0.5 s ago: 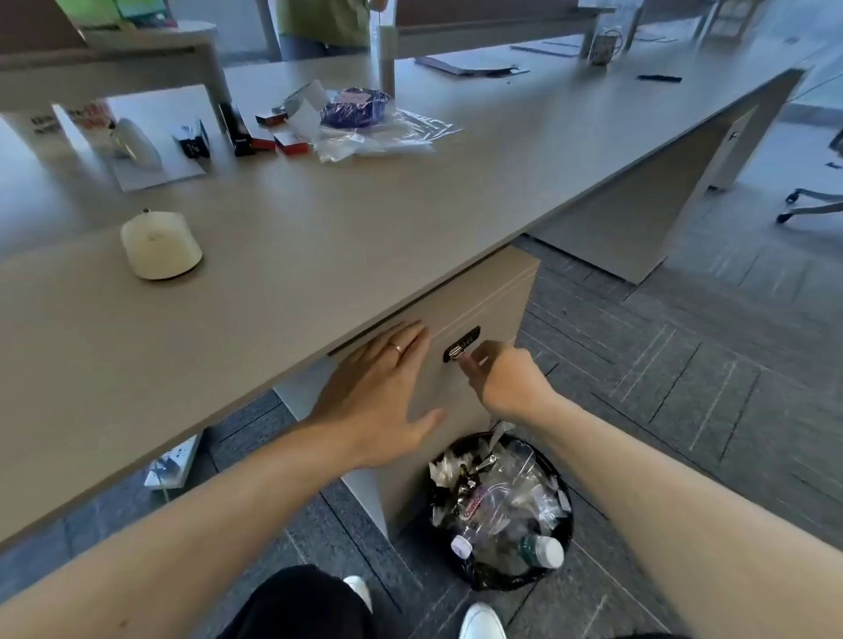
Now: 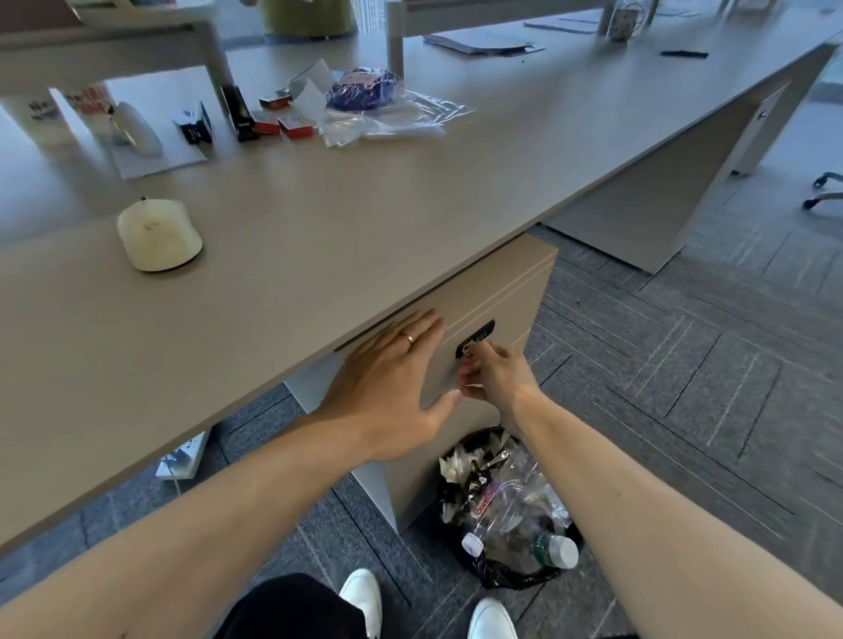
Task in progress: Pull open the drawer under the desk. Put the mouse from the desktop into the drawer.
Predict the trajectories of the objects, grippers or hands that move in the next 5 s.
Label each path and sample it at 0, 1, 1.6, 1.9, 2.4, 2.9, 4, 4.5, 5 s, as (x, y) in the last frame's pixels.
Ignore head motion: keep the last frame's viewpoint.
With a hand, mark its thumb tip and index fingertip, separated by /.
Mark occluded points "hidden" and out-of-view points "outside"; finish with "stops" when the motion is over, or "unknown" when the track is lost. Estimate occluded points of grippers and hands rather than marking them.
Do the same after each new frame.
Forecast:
light wooden drawer: (474, 345) (545, 425) (537, 419) (536, 415) (550, 424) (522, 415) stops
cream computer mouse: (159, 235) (159, 235) (159, 235) (159, 235) (159, 235) (159, 235) (240, 212) (635, 317) (562, 360)
left hand: (460, 383)/(446, 305) (499, 405)/(447, 315) (504, 422)/(450, 314) (501, 425)/(451, 316) (383, 361)/(388, 265) outside outside (326, 410)/(330, 285) (445, 403)/(416, 306)
right hand: (472, 349)/(464, 355) (705, 531)/(679, 534) (683, 512)/(659, 516) (685, 515)/(676, 535) (740, 414)/(737, 414) (178, 283)/(206, 245) (242, 238)/(235, 190) (610, 345)/(616, 291) (552, 392)/(558, 325)

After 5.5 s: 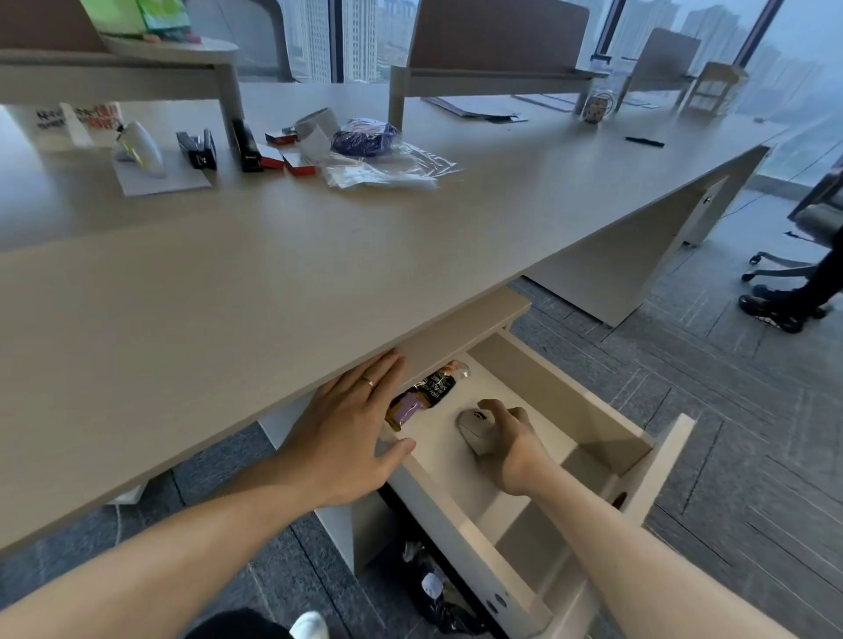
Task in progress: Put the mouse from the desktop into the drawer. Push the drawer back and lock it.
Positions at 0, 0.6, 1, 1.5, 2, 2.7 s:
light wooden drawer: (527, 481) (527, 481) (527, 486) (482, 428) (462, 387) (448, 378)
cream computer mouse: (479, 433) (498, 456) (498, 456) (498, 456) hidden hidden
left hand: (419, 437)/(404, 347) (422, 440)/(404, 347) (436, 445)/(407, 354) (436, 440)/(407, 356) (433, 439)/(408, 355) (429, 439)/(405, 354)
right hand: (482, 459)/(479, 411) (579, 414)/(631, 367) (647, 465)/(637, 477) (549, 395)/(556, 389) (483, 355)/(496, 354) (461, 359)/(473, 346)

